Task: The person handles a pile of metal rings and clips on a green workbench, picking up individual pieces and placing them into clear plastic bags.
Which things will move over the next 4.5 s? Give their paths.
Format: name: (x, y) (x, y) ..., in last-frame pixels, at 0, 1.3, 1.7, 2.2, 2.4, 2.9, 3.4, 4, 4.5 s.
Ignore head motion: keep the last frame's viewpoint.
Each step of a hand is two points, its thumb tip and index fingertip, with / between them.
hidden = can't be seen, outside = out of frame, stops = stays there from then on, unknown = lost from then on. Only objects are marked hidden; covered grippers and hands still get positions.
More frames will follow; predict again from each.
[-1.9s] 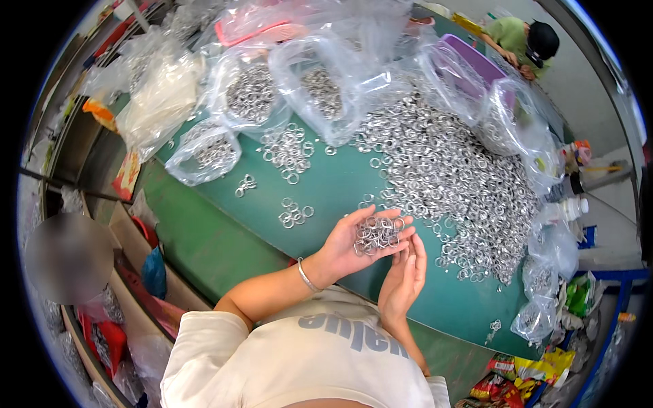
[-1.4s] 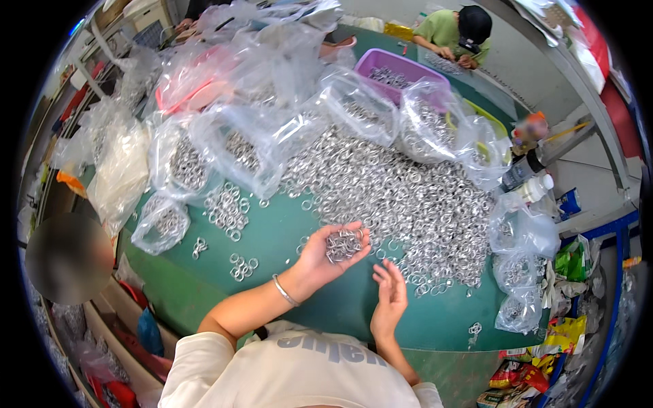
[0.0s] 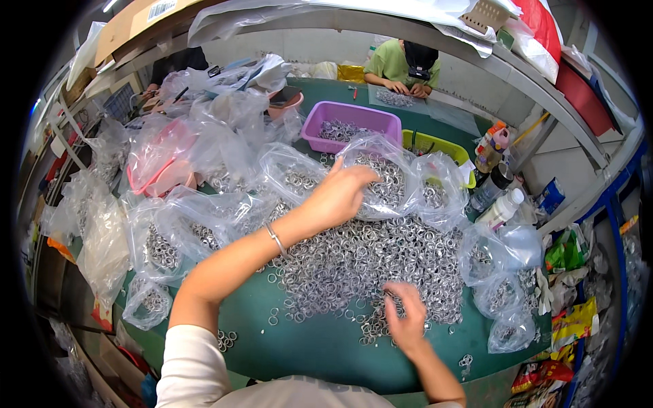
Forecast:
clear bag of metal rings and clips: (381, 180) (371, 189) (378, 185) (372, 187) stops
left hand: (363, 192)/(380, 179) (360, 191)/(371, 184) (366, 178)/(374, 164) (364, 221)/(365, 211) (289, 281)/(294, 268) (155, 310)/(148, 299) (228, 348)/(212, 329) (242, 363)/(255, 369) (251, 380)/(258, 391)
right hand: (388, 300)/(388, 286) (392, 179)/(398, 179) (403, 175)/(403, 171) (367, 216)/(366, 208) (330, 280)/(324, 272) (309, 347)/(304, 337) (235, 348)/(219, 327) (256, 394)/(234, 379) (263, 360)/(255, 356)

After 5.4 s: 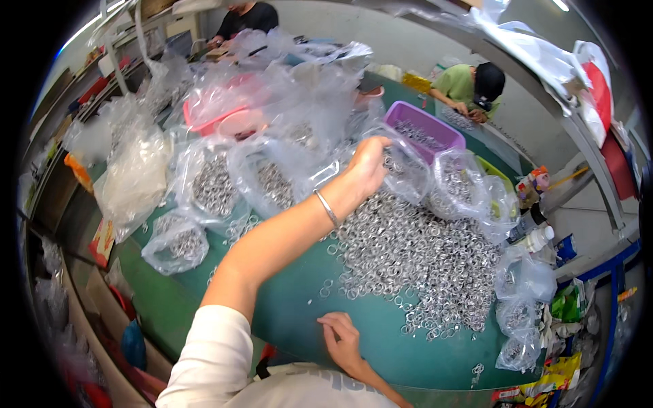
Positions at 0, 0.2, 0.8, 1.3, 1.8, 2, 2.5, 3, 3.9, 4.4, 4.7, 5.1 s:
bunch of large metal rings: (240, 228) (240, 228) (249, 245) (252, 251) (263, 264) (262, 275) (253, 276) (256, 283) (256, 315) (243, 315) (253, 314) (262, 304)
left hand: (392, 134)/(391, 134) (333, 189)/(341, 172) (247, 249)/(240, 231) (250, 249)/(234, 226) (270, 268)/(255, 242) (262, 279)/(253, 255) (247, 289)/(241, 261) (260, 290)/(249, 267) (257, 333)/(232, 317) (260, 321)/(243, 301) (264, 315)/(255, 295) (263, 291)/(261, 280)
right hand: (327, 323)/(323, 319) (333, 326)/(328, 323) (260, 231)/(263, 213) (252, 238)/(249, 223) (265, 250)/(260, 241) (268, 264)/(262, 252) (264, 283)/(257, 265) (270, 281)/(271, 254) (272, 309)/(267, 288) (264, 315)/(259, 304) (271, 305)/(262, 299) (276, 293)/(266, 288)

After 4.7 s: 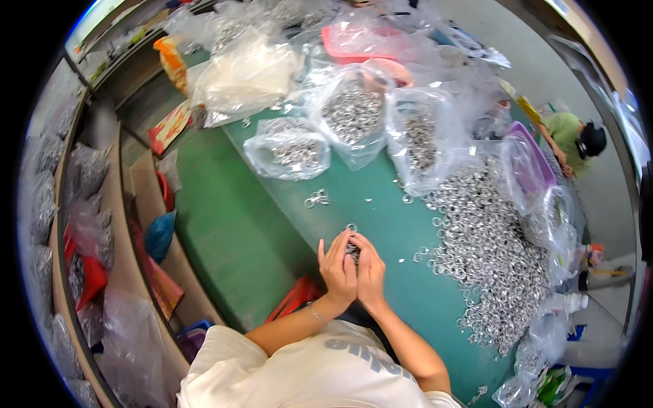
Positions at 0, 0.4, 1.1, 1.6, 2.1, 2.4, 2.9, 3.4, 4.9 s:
bunch of large metal rings: (352, 250) (357, 242) (374, 217) (363, 179) (366, 141) (364, 138) (351, 124) (349, 118) hidden
left hand: (349, 255)/(347, 233) (356, 232)/(358, 220) (377, 202)/(382, 195) (360, 159)/(365, 156) (365, 121)/(371, 121) (361, 114)/(367, 115) (340, 105)/(345, 102) (334, 105)/(338, 102) (328, 104)/(336, 97)
right hand: (364, 248)/(351, 239) (371, 238)/(360, 230) (381, 213)/(378, 202) (364, 173)/(361, 164) (370, 135)/(366, 127) (366, 126)/(363, 121) (362, 113)/(353, 110) (357, 119)/(359, 111) (362, 101)/(368, 99)

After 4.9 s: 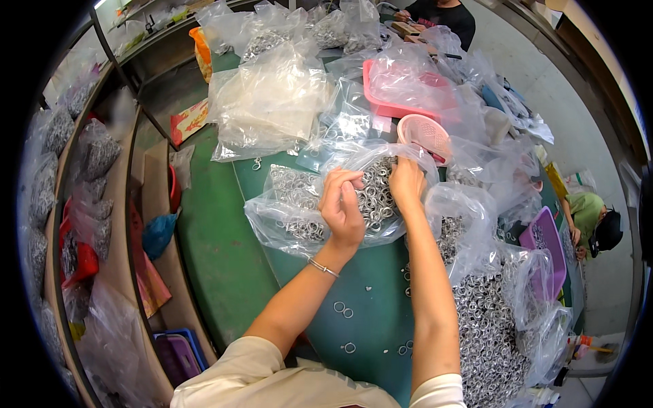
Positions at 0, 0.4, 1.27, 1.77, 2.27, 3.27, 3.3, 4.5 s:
handful of metal clips: hidden (397, 175) (380, 164) (390, 169) (389, 174) (388, 186) (392, 189) (388, 208)
left hand: (348, 182)/(360, 174) (348, 182)/(359, 175) (344, 182)/(357, 171) (345, 181)/(357, 170) (345, 180)/(357, 169) (352, 185)/(360, 163) (351, 186)/(359, 161) (370, 198)/(372, 193)
right hand: (390, 163)/(397, 160) (401, 155)/(396, 164) (370, 162)/(386, 159) (389, 152)/(381, 157) (369, 159)/(376, 159) (390, 171)/(389, 163) (393, 172)/(391, 162) (401, 192)/(396, 191)

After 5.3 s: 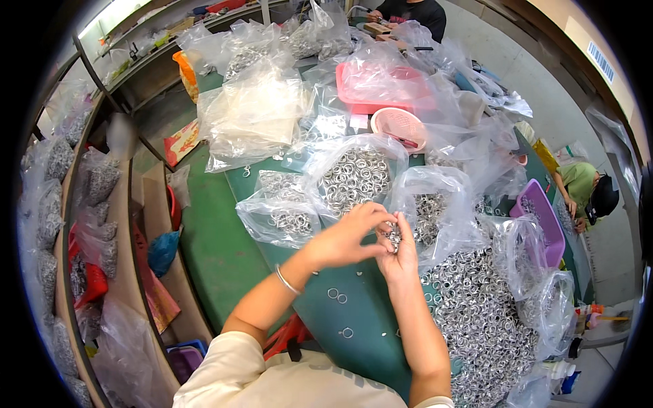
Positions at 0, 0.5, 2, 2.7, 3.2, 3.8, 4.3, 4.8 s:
handful of metal clips: (393, 236) (421, 243) hidden hidden hidden hidden hidden hidden
pair of metal rings: (337, 296) (337, 296) (337, 296) (337, 296) (337, 296) (346, 301) (351, 283) hidden
single metal ring: (348, 333) (348, 333) (348, 333) (348, 333) (348, 333) (348, 329) (369, 326) hidden
left hand: (379, 247)/(394, 222) (371, 156)/(374, 148) (325, 223)/(329, 221) (328, 233)/(337, 224) (330, 309)/(333, 287) (340, 308)/(348, 297) (342, 284)/(346, 280) (334, 226)/(341, 212)
right hand: (401, 212)/(394, 213) (433, 221)/(425, 227) (352, 223)/(352, 213) (373, 238)/(373, 229) (374, 317)/(376, 308) (347, 338)/(353, 326) (363, 331)/(368, 320) (366, 261)/(370, 244)

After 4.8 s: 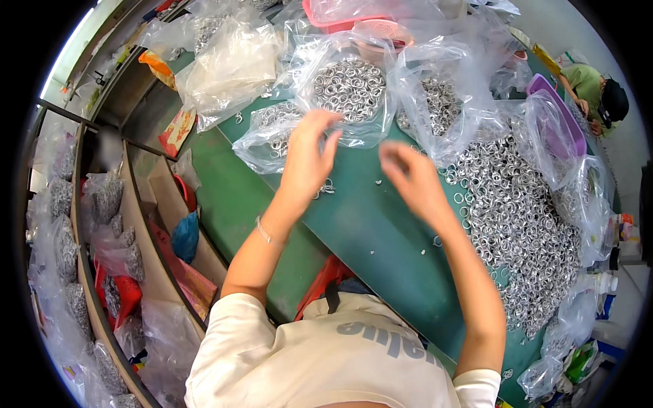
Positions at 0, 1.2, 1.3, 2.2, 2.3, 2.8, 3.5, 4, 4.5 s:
few metal ring clips: (325, 189) (332, 190) (333, 191) (318, 204) (328, 209) hidden hidden hidden hidden
left hand: (337, 135)/(340, 118) (326, 194)/(330, 186) (329, 196)/(332, 183) (322, 200)/(328, 196) (339, 205)/(343, 200) (404, 228)/(421, 227) outside outside (483, 264)/(509, 244)
right hand: (382, 167)/(382, 148) (387, 251)/(386, 244) (380, 240)/(381, 231) (373, 222)/(371, 208) (382, 210)/(371, 201) (504, 268)/(496, 261) (516, 309)/(523, 300) (466, 265)/(491, 255) (481, 330)/(490, 327)

